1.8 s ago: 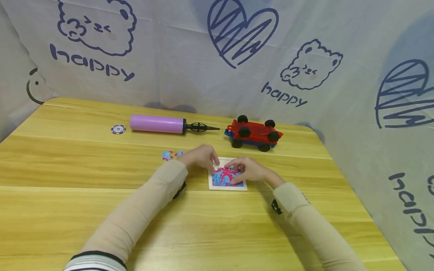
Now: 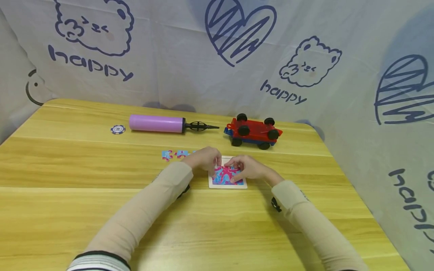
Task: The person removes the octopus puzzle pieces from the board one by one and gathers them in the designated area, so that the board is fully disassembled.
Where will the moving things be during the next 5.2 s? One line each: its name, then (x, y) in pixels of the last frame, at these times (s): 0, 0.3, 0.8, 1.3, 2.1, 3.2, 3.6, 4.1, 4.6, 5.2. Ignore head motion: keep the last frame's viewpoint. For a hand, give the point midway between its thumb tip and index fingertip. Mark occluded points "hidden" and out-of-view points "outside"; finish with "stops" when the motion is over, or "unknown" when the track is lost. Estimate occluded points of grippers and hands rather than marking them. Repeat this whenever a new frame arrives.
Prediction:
blue puzzle piece with pink tentacle: (218, 170) (219, 170) (219, 170) (219, 171) (218, 170) (208, 166) (202, 168) (187, 166) (174, 167) (167, 169)
left hand: (216, 170) (217, 170) (218, 170) (218, 170) (216, 165) (208, 161) (201, 161) (188, 159) (175, 159) (168, 161)

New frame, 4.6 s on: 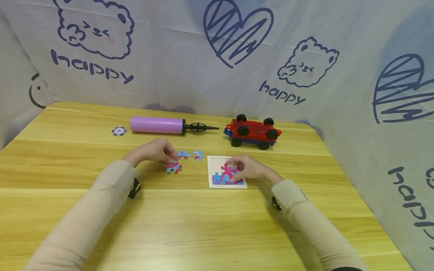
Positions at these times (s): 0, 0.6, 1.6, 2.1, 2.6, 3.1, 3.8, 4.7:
left hand: (175, 160) (168, 162) (187, 160) (201, 161) (213, 162) (221, 165) stops

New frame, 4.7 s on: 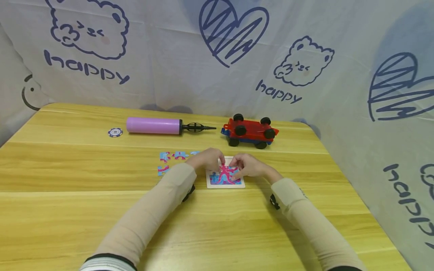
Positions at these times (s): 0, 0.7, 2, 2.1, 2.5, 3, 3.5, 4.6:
mostly pink puzzle piece: (224, 170) (225, 170) (224, 169) (224, 168) (224, 169) (224, 168) (225, 166) (206, 163)
left hand: (220, 166) (220, 167) (221, 164) (221, 164) (220, 164) (220, 163) (222, 160) (204, 154)

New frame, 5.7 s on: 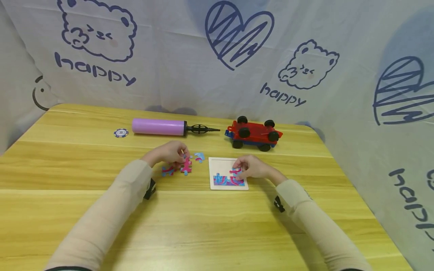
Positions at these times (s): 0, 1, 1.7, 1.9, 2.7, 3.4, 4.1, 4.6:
left hand: (186, 159) (183, 161) (198, 161) (204, 162) (223, 166) (229, 168) stops

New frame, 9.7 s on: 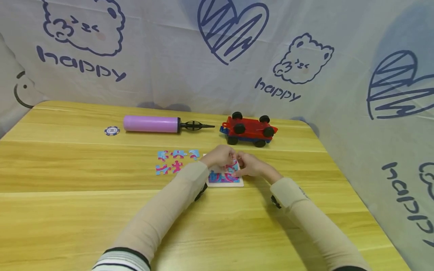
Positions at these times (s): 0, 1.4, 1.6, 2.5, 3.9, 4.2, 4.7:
blue puzzle piece with pink stripe: (232, 165) (206, 162) (200, 161) (191, 165) hidden hidden hidden
left hand: (230, 162) (208, 158) (202, 157) (190, 162) (210, 172) (211, 175) (210, 176)
right hand: (233, 167) (231, 165) (231, 165) (230, 166) (222, 175) stops

